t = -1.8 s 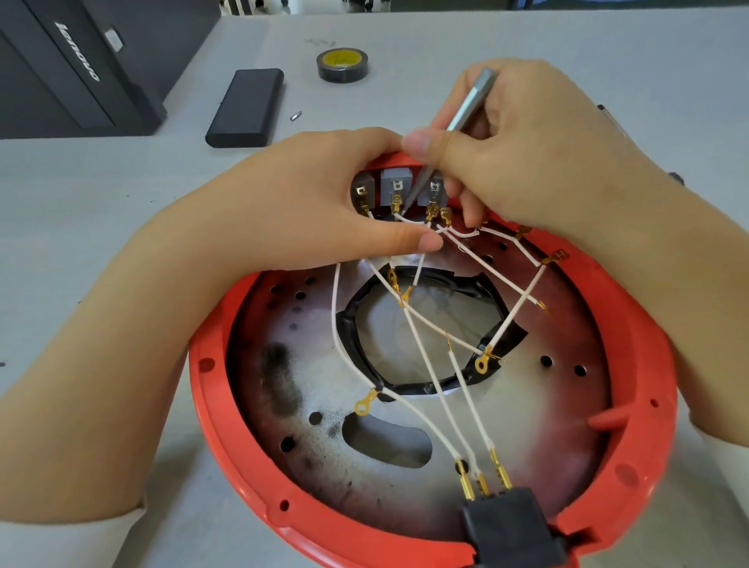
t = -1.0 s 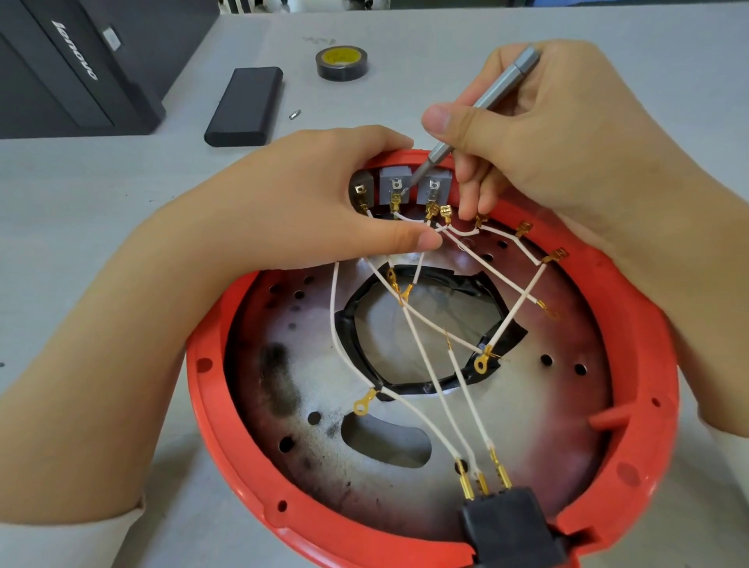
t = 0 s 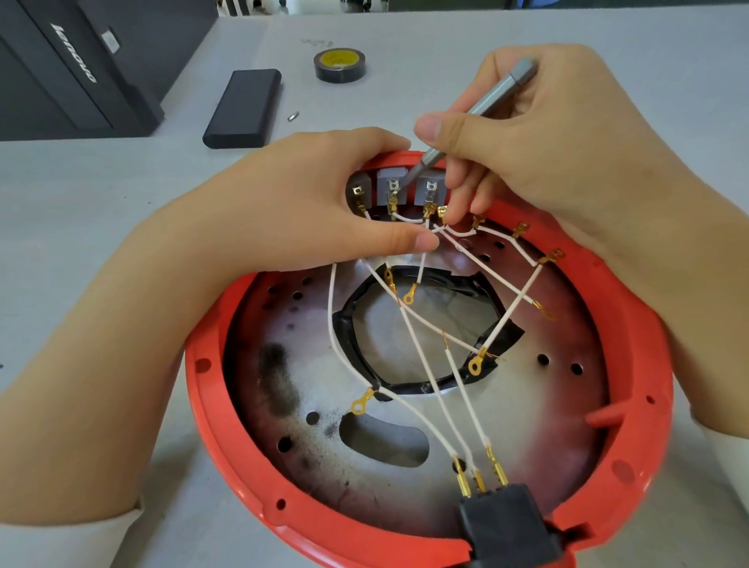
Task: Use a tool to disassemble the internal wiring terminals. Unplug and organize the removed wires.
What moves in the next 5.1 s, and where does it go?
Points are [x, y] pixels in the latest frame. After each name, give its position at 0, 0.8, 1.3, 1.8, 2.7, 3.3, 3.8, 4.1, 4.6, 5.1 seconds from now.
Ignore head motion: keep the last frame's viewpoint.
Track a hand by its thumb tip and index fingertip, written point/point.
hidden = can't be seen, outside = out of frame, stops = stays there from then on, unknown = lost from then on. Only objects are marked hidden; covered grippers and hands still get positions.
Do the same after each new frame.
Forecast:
silver precision screwdriver: [470, 119] [463, 116] [465, 119] [468, 115] [479, 98] [447, 123] [384, 253] [380, 261] [485, 152] [618, 21]
round red cooker base: [429, 369] [428, 370] [431, 370] [429, 370] [425, 370] [425, 364] [430, 354] [431, 354] [434, 352] [420, 361]
white wire with three brass terminals: [423, 262] [423, 262] [423, 262] [423, 262] [423, 262] [423, 262] [423, 262] [358, 313] [396, 243] [462, 131]
left hand: [453, 236]/[434, 153] [454, 233]/[431, 153] [455, 232]/[435, 154] [453, 235]/[429, 160] [446, 232]/[431, 150] [418, 223]/[404, 196] [392, 168]/[409, 135] [392, 166]/[408, 134] [402, 143]/[409, 158] [433, 156]/[426, 162]
right hand: [415, 115]/[446, 132] [417, 98]/[438, 146] [412, 107]/[451, 122] [417, 104]/[450, 136] [440, 63]/[474, 101] [365, 216]/[387, 178] [338, 305]/[364, 276] [356, 301]/[361, 285] [377, 245]/[428, 192] [461, 117]/[553, 40]

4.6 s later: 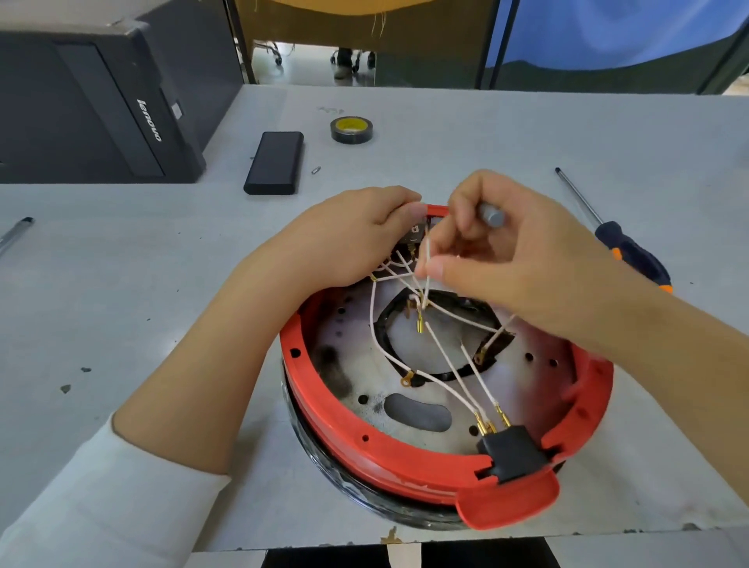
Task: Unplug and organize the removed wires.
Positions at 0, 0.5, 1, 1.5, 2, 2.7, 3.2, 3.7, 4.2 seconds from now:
silver precision screwdriver: [489, 214] [560, 143] [539, 108] [520, 105] [481, 151] [499, 153] [463, 187] [470, 191] [470, 192]
round red cooker base: [445, 357] [443, 354] [445, 345] [446, 343] [446, 339] [422, 368] [450, 353] [460, 356] [461, 357]
white wire with three brass terminals: [427, 269] [467, 196] [449, 188] [451, 153] [434, 179] [424, 184] stops
left hand: [421, 200]/[422, 210] [450, 212]/[444, 215] [426, 185]/[425, 187] [430, 165]/[405, 136] [387, 193]/[408, 199] [392, 216]/[411, 216] [415, 207]/[433, 208] [418, 204]/[436, 203] [421, 205]/[441, 206]
right hand: [418, 270]/[456, 237] [468, 188]/[524, 151] [464, 164]/[505, 120] [471, 139]/[495, 116] [455, 179]/[461, 166] [527, 84]/[457, 156] [435, 164]/[455, 180] [439, 169]/[461, 189] [429, 182]/[467, 194]

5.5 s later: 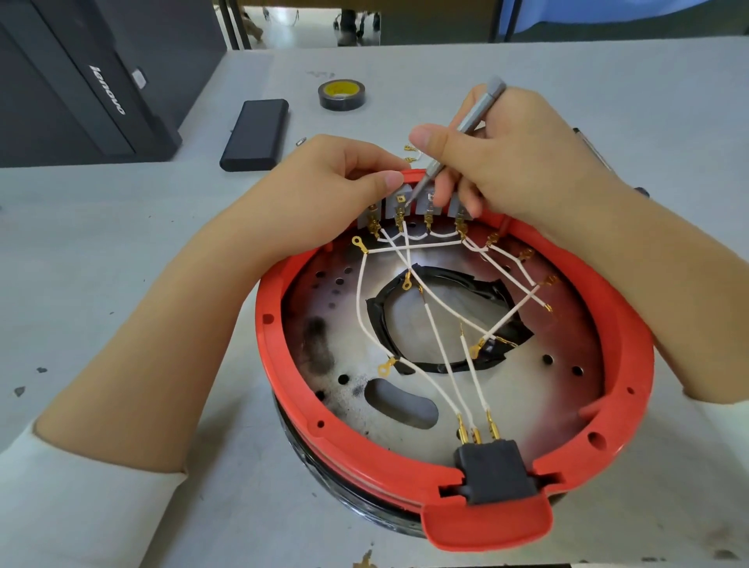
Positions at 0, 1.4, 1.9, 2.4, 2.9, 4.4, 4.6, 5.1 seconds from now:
silver precision screwdriver: [454, 141] [465, 138] [454, 141] [450, 141] [434, 154] [440, 142] [433, 157] [436, 148]
short white wire with brass terminals: [407, 247] [407, 247] [407, 247] [407, 247] [407, 247] [407, 247] [407, 247] [442, 176]
left hand: [407, 173]/[429, 175] [405, 173]/[426, 173] [406, 171]/[427, 172] [407, 171]/[428, 174] [405, 164]/[419, 189] [394, 161]/[419, 171] [406, 161]/[423, 187] [394, 162]/[416, 183]
right hand: [410, 125]/[442, 166] [424, 118]/[449, 162] [411, 132]/[436, 164] [413, 124]/[438, 172] [389, 150]/[425, 156] [401, 129]/[433, 154] [387, 156]/[418, 164] [392, 142]/[423, 155]

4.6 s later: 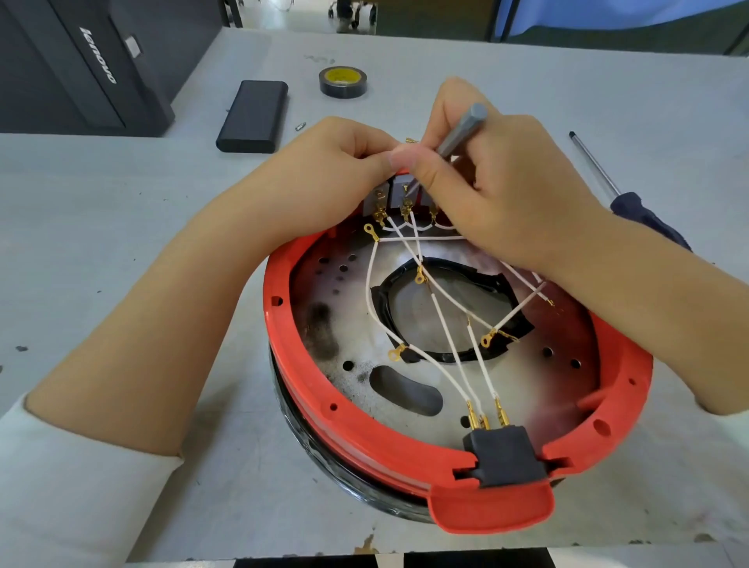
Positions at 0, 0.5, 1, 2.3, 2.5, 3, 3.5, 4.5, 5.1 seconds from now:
silver precision screwdriver: [446, 146] [449, 138] [504, 102] [527, 55] [512, 83] [495, 113] [506, 85] [484, 97] [440, 152]
round red cooker base: [458, 330] [458, 328] [459, 330] [461, 332] [459, 333] [464, 324] [459, 329] [448, 353] [443, 355]
short white wire with brass terminals: [417, 240] [452, 167] [443, 238] [428, 145] [478, 79] [437, 131] [426, 112] [426, 112] hidden
left hand: [416, 150]/[431, 178] [404, 150]/[425, 173] [403, 150]/[425, 160] [402, 147]/[424, 152] [402, 150]/[426, 152] [401, 148]/[423, 151] [401, 145]/[426, 145] [393, 147]/[342, 192] [390, 144]/[337, 192]
right hand: [401, 142]/[429, 154] [405, 129]/[436, 144] [443, 93]/[427, 105] [461, 118]/[500, 112] [521, 77]/[562, 63] [463, 148]/[475, 139] [449, 90]/[471, 105] [456, 8]/[418, 122] [391, 119]/[425, 160]

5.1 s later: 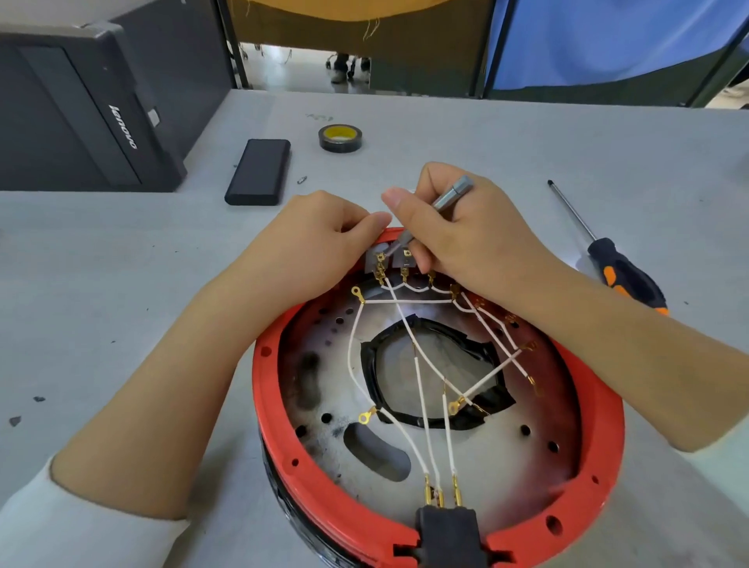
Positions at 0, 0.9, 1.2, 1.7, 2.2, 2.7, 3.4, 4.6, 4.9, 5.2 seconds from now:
silver precision screwdriver: [428, 215] [426, 215] [405, 216] [422, 210] [425, 205] [425, 205] [419, 202] [401, 228] [400, 217] [408, 221]
left hand: [385, 205]/[338, 249] [386, 204]/[339, 247] [373, 210]/[337, 246] [384, 204]/[343, 249] [388, 205]/[344, 250] [388, 205]/[344, 250] [388, 203]/[342, 247] [375, 221]/[350, 255] [366, 215]/[338, 251] [378, 216]/[342, 252]
right hand: [385, 189]/[415, 222] [383, 188]/[417, 225] [366, 199]/[403, 238] [387, 184]/[409, 222] [393, 174]/[406, 217] [392, 172]/[404, 213] [385, 166]/[399, 213] [363, 218]/[397, 232] [355, 204]/[393, 227] [366, 208]/[396, 228]

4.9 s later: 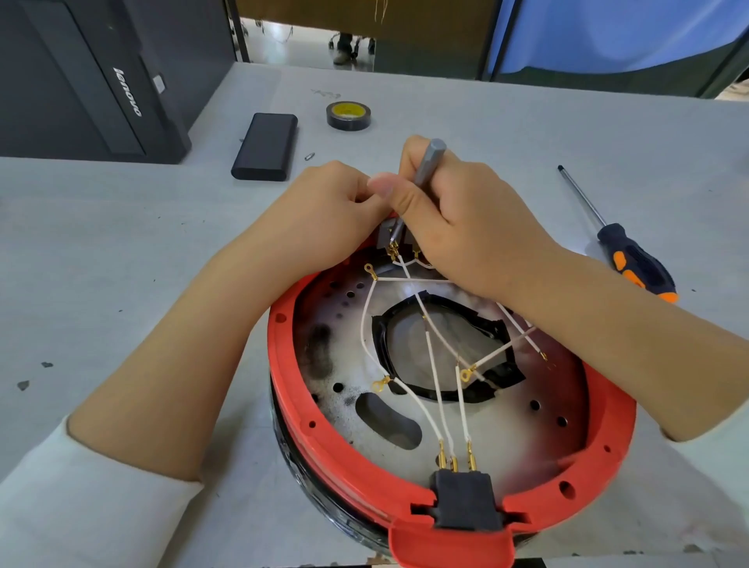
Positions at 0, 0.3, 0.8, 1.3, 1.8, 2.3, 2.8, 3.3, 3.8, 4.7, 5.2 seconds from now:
silver precision screwdriver: [417, 190] [426, 193] [410, 192] [443, 178] [435, 176] [435, 177] [430, 188] [492, 134] [453, 291] [584, 145] [475, 170]
round red cooker base: [451, 369] [450, 368] [454, 371] [452, 369] [451, 371] [451, 373] [449, 375] [452, 373] [450, 369] [449, 368] [454, 353]
long white wire with brass terminals: [435, 330] [435, 330] [435, 330] [435, 330] [435, 330] [435, 330] [435, 330] [435, 330] [420, 312] [474, 126] [438, 182]
left hand: [379, 190]/[351, 225] [393, 190]/[355, 226] [376, 193]/[348, 219] [402, 178]/[351, 216] stops
right hand: [372, 174]/[409, 201] [384, 177]/[413, 201] [370, 176]/[406, 207] [411, 147]/[429, 189] [402, 138]/[414, 183] [403, 140]/[414, 184] [397, 153]/[412, 198] [438, 125]/[450, 139] [396, 344]/[431, 315] [500, 188]/[565, 169] [449, 194]/[461, 179]

